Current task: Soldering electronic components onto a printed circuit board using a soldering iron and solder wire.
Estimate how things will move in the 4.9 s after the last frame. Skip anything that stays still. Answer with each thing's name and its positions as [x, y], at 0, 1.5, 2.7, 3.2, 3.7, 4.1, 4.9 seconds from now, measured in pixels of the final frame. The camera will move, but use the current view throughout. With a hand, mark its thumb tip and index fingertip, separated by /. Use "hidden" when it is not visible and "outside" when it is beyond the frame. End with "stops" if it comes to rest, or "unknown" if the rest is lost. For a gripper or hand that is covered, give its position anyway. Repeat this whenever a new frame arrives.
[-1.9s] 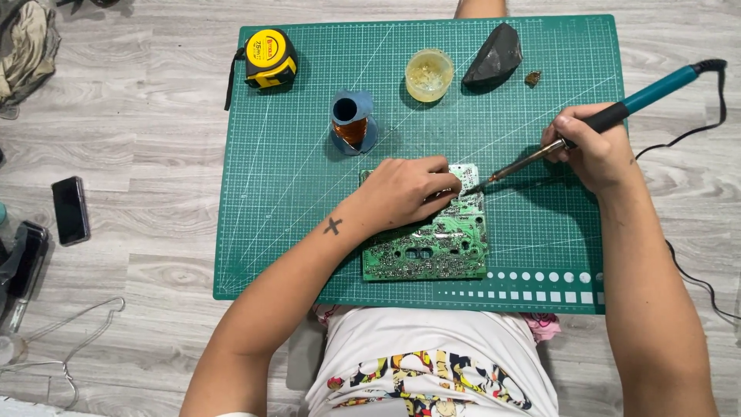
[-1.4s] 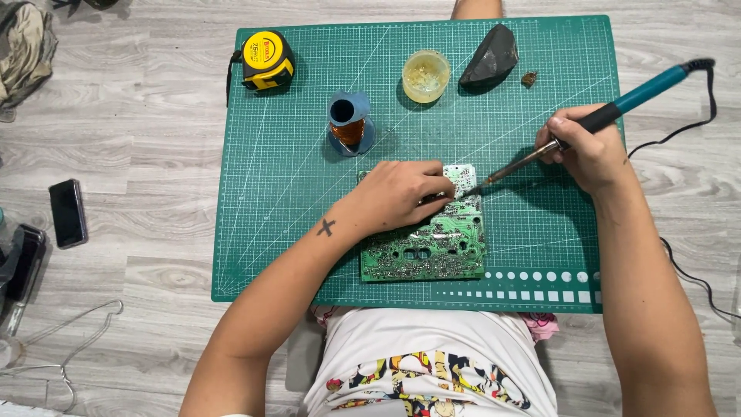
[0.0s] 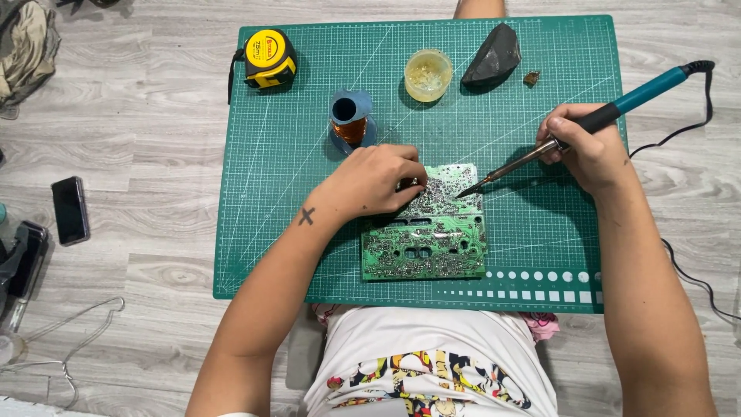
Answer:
soldering iron with teal and black handle: [584, 126] [598, 126] [617, 143] [623, 134] [607, 132] [593, 132] [603, 125]
green printed circuit board: [423, 224] [424, 222] [438, 206] stops
left hand: [415, 188]/[417, 182] [408, 188]/[404, 185] [412, 171]/[412, 165] [413, 164]/[416, 157] [417, 164]/[417, 161] [421, 161]/[422, 160] [434, 173]/[433, 169]
right hand: [548, 122]/[544, 134] [564, 118]/[561, 126] [569, 132]/[565, 132] [583, 118]/[576, 127] [568, 116]/[563, 130] [557, 109]/[550, 135] [566, 110]/[561, 133]

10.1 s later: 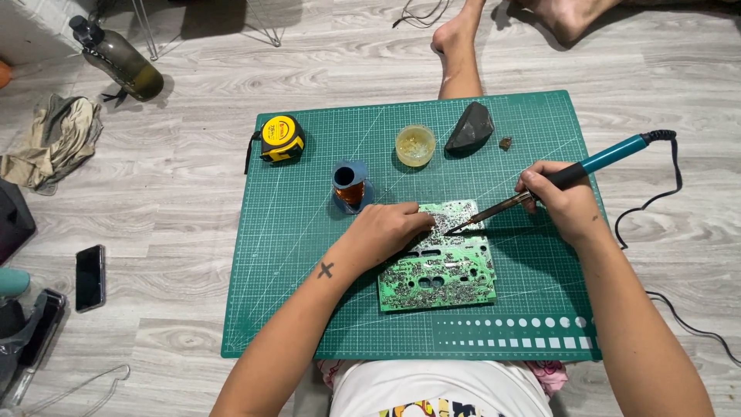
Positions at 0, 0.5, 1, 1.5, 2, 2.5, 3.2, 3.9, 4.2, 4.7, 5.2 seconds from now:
left hand: [427, 222]/[425, 222] [429, 219]/[428, 221] [425, 222]/[427, 219] [429, 224]/[424, 222] [428, 224]/[427, 221] [431, 222]/[428, 220] [439, 221]/[448, 213] [430, 223]/[431, 222] [422, 218]/[424, 223] [418, 215]/[422, 214] [421, 214]/[434, 208]

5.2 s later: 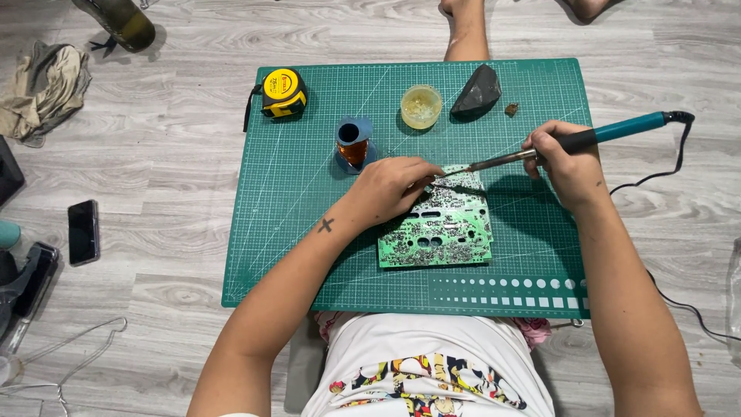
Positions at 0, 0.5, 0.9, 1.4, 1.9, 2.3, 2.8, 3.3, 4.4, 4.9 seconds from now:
left hand: [426, 177]/[440, 172] [430, 183]/[443, 179] [428, 184]/[440, 181] [426, 184]/[438, 183] [424, 180]/[429, 182] [426, 173]/[434, 173] [427, 177]/[431, 170] [426, 175]/[422, 173] [416, 174]/[413, 171] [418, 179]/[416, 176]

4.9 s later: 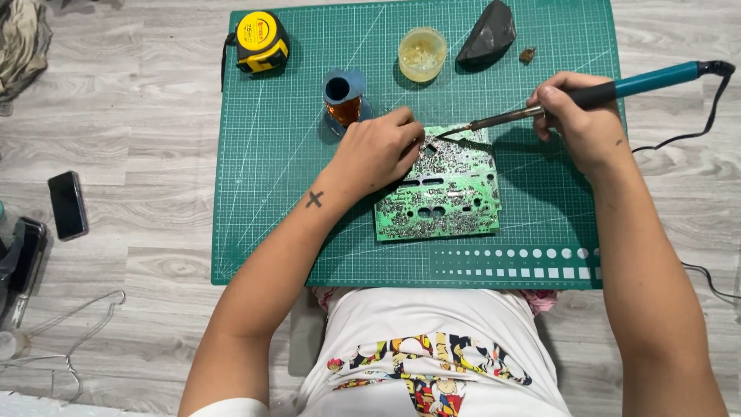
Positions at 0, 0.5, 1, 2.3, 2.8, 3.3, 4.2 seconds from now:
left hand: [415, 140]/[412, 137] [422, 152]/[421, 146] [423, 157]/[423, 150] [425, 150]/[422, 146] stops

